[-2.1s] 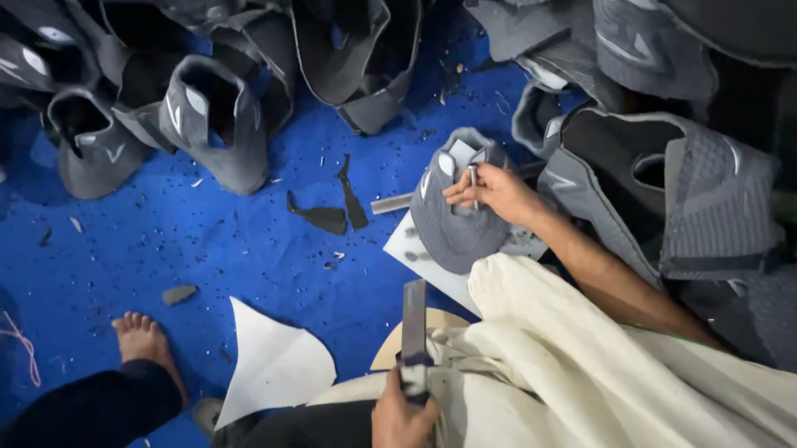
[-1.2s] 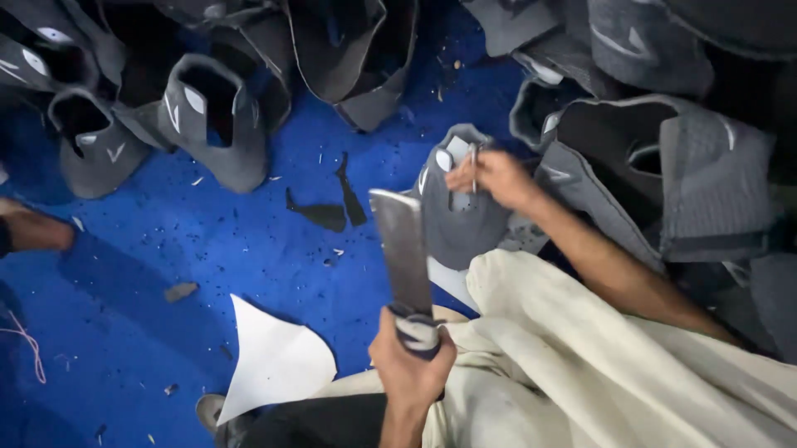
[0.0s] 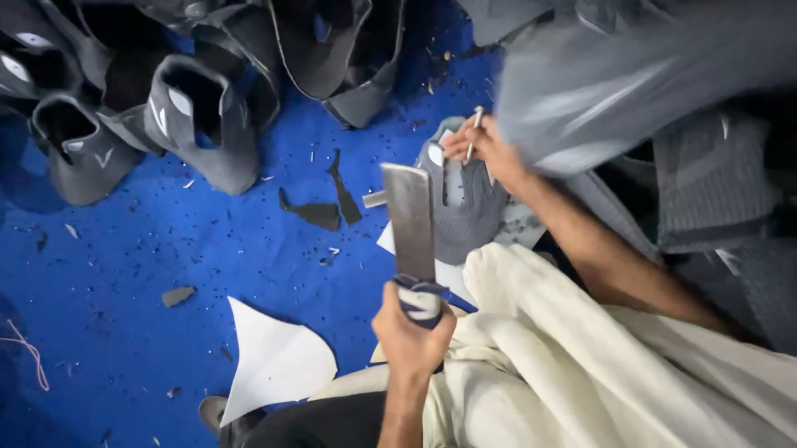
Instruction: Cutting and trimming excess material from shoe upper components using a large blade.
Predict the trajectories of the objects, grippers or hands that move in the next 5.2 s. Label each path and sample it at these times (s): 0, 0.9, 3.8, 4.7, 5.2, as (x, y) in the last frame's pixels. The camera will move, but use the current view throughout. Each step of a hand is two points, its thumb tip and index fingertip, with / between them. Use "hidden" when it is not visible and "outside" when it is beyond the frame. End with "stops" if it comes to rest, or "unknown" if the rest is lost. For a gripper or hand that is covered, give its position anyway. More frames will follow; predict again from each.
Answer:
flat metal blade with wrapped handle: (412, 246) (440, 229) (409, 340) hidden hidden
small metal hole punch: (473, 134) hidden (443, 245) (446, 244) (485, 179)
gray knit shoe upper: hidden (384, 322) (340, 291) (350, 307) (319, 318)
left hand: (446, 303)/(418, 295) (455, 292)/(429, 275) (413, 334)/(385, 318) (421, 303)/(418, 297) (384, 327)/(376, 310)
right hand: (465, 146)/(462, 149) (459, 176)/(445, 164) (448, 254)/(439, 240) (441, 260)/(444, 253) (480, 186)/(474, 184)

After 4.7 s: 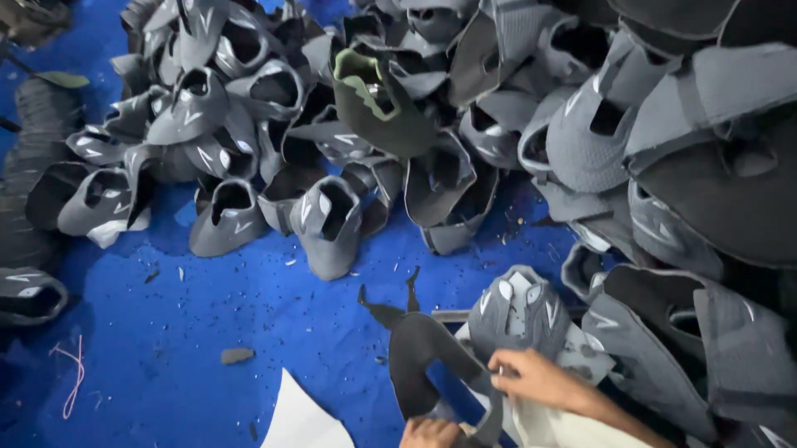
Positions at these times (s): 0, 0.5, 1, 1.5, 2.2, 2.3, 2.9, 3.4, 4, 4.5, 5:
flat metal blade with wrapped handle: hidden hidden outside outside (432, 389) outside (385, 394) (457, 357) (439, 363) (472, 363) (492, 337)
small metal hole punch: (502, 370) (545, 321) (558, 303) (510, 313) (493, 322) (497, 329) (503, 308) (504, 300) (511, 290) (513, 275) (511, 295)
gray knit shoe upper: (442, 376) (408, 384) (447, 337) stops
left hand: (452, 438)/(451, 430) outside/(408, 428) outside outside outside/(417, 414) outside (480, 446)/(444, 413) (483, 423)/(457, 414) (484, 421)/(450, 405) (488, 428)/(464, 415) (494, 393)/(471, 377)
right hand: (495, 383)/(498, 378) (539, 326)/(534, 323) (550, 300)/(540, 297) (502, 309)/(499, 307) (490, 328)/(483, 315) (492, 335)/(482, 317) (498, 307)/(494, 308) (499, 296)/(494, 301) (503, 285)/(503, 289) (508, 271)/(504, 276) (508, 291)/(502, 285)

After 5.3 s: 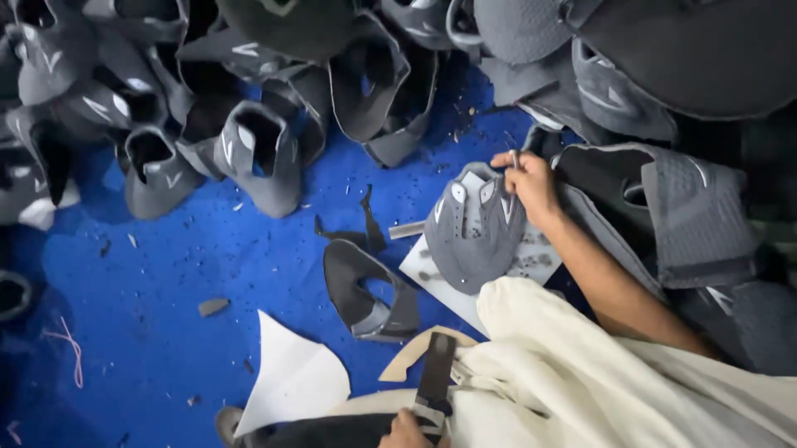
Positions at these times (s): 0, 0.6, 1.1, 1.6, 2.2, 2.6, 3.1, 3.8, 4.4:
flat metal blade with wrapped handle: (435, 383) (443, 386) (443, 386) (443, 386) (446, 379) (448, 376) (370, 331) (304, 413) (373, 414)
small metal hole punch: (514, 164) (537, 172) (461, 257) (502, 169) (488, 209) (481, 229) (482, 246) (491, 223) (491, 222)
gray knit shoe upper: (473, 229) (363, 166) hidden hidden hidden hidden hidden hidden hidden
gray knit shoe upper: (369, 291) (369, 291) (385, 268) (453, 177) (472, 235) (477, 248) stops
left hand: (445, 429)/(406, 398) (357, 176)/(333, 167) (450, 344)/(452, 318) (426, 207)/(428, 180) (471, 316)/(478, 282) (464, 438)/(422, 383) (433, 415)/(375, 366) (453, 384)/(405, 369) (454, 357)/(419, 350)
right hand: (508, 176)/(496, 168) (522, 170)/(507, 168) (455, 274)/(438, 252) (489, 179)/(475, 140) (517, 280)/(498, 259) (479, 233)/(476, 235) (482, 245)/(469, 242) (482, 229)/(481, 238) (483, 221)/(475, 224)

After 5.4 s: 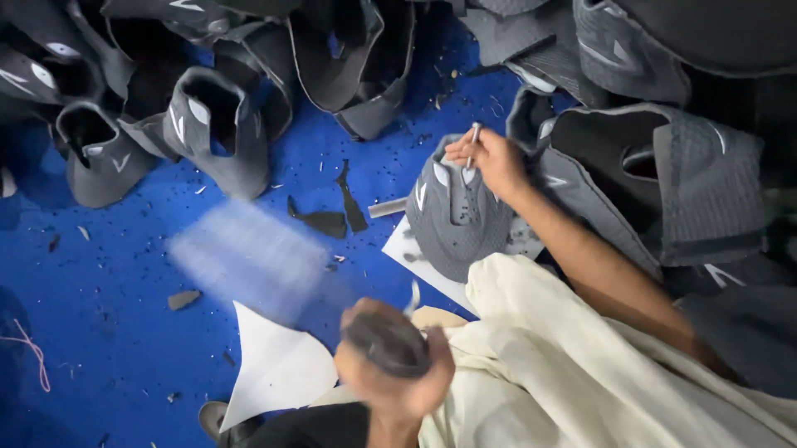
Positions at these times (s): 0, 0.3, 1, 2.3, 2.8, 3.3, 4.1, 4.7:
flat metal blade with wrapped handle: (305, 299) (443, 237) (360, 411) (350, 416) (379, 271) (408, 258) (400, 262) (403, 349)
small metal hole punch: (472, 146) (474, 165) (438, 205) (440, 177) (446, 162) (448, 166) (454, 153) hidden
gray knit shoe upper: (458, 212) (458, 212) (458, 212) (458, 212) (458, 212) (458, 212) (458, 212) (457, 237)
gray knit shoe upper: hidden hidden hidden (449, 86) (449, 86) (449, 86) (449, 86) (446, 132)
left hand: (441, 318)/(398, 308) (463, 295)/(441, 277) (445, 347)/(408, 341) (424, 369)/(374, 366) (428, 317)/(401, 317) (438, 303)/(417, 290) (431, 318)/(402, 297) (424, 243)/(388, 225)
right hand: (467, 141)/(463, 147) (469, 174)/(461, 162) (436, 209)/(433, 211) (439, 181)/(429, 178) (437, 160)/(435, 165) (435, 168)/(430, 165) (442, 158)/(437, 163) (479, 108)/(480, 80)

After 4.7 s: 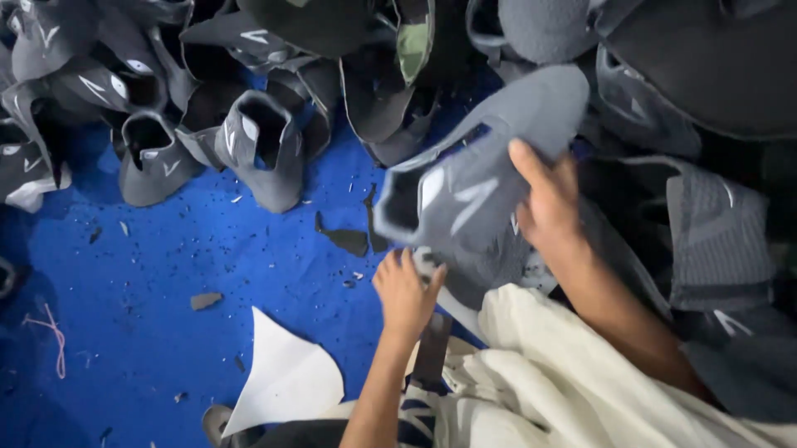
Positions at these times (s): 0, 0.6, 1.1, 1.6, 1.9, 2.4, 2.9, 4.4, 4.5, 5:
gray knit shoe upper: (479, 268) (420, 355) (378, 313) (358, 313) (371, 323) (376, 336) (446, 300) (478, 296) (479, 294) (470, 287)
gray knit shoe upper: (479, 168) (531, 174) (597, 258) (626, 220) (631, 247) (359, 172) (333, 236) stops
left hand: (443, 270)/(410, 248) (411, 304)/(397, 278) (389, 315)/(377, 296) (356, 316)/(339, 299) (359, 328)/(347, 311) (367, 333)/(358, 321) (407, 315)/(417, 282) (482, 166)/(452, 88) (493, 164)/(473, 104) (435, 177)/(436, 153)
right hand: (514, 150)/(517, 124) (575, 208)/(560, 159) (427, 311)/(417, 312) (508, 287)/(523, 247) (554, 272)/(560, 214) (375, 247)/(355, 231) (495, 301)/(454, 253) (517, 294)/(490, 267) (514, 293)/(490, 266) (501, 277)/(489, 260)

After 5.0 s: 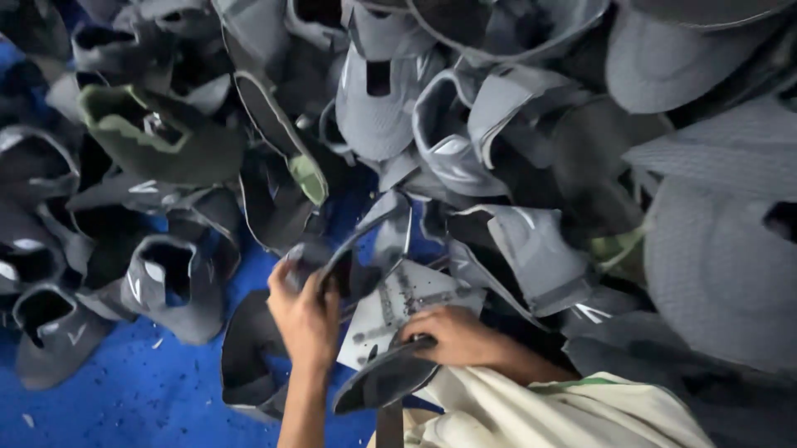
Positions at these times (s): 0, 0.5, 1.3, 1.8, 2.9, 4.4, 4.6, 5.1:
flat metal blade with wrapped handle: (390, 426) (390, 426) (390, 426) (390, 426) (390, 426) outside (364, 437) outside
small metal hole punch: hidden hidden hidden hidden (419, 291) (396, 292) (402, 324) (399, 289)
gray knit shoe upper: (389, 377) (384, 401) (367, 355) (379, 320) stops
right hand: (415, 356)/(401, 343) (420, 376)/(405, 353) (410, 314)/(388, 290) (443, 330)/(419, 307) (417, 302)/(410, 298) (395, 297)/(392, 303) (401, 317)/(388, 318) (395, 294)/(388, 297)

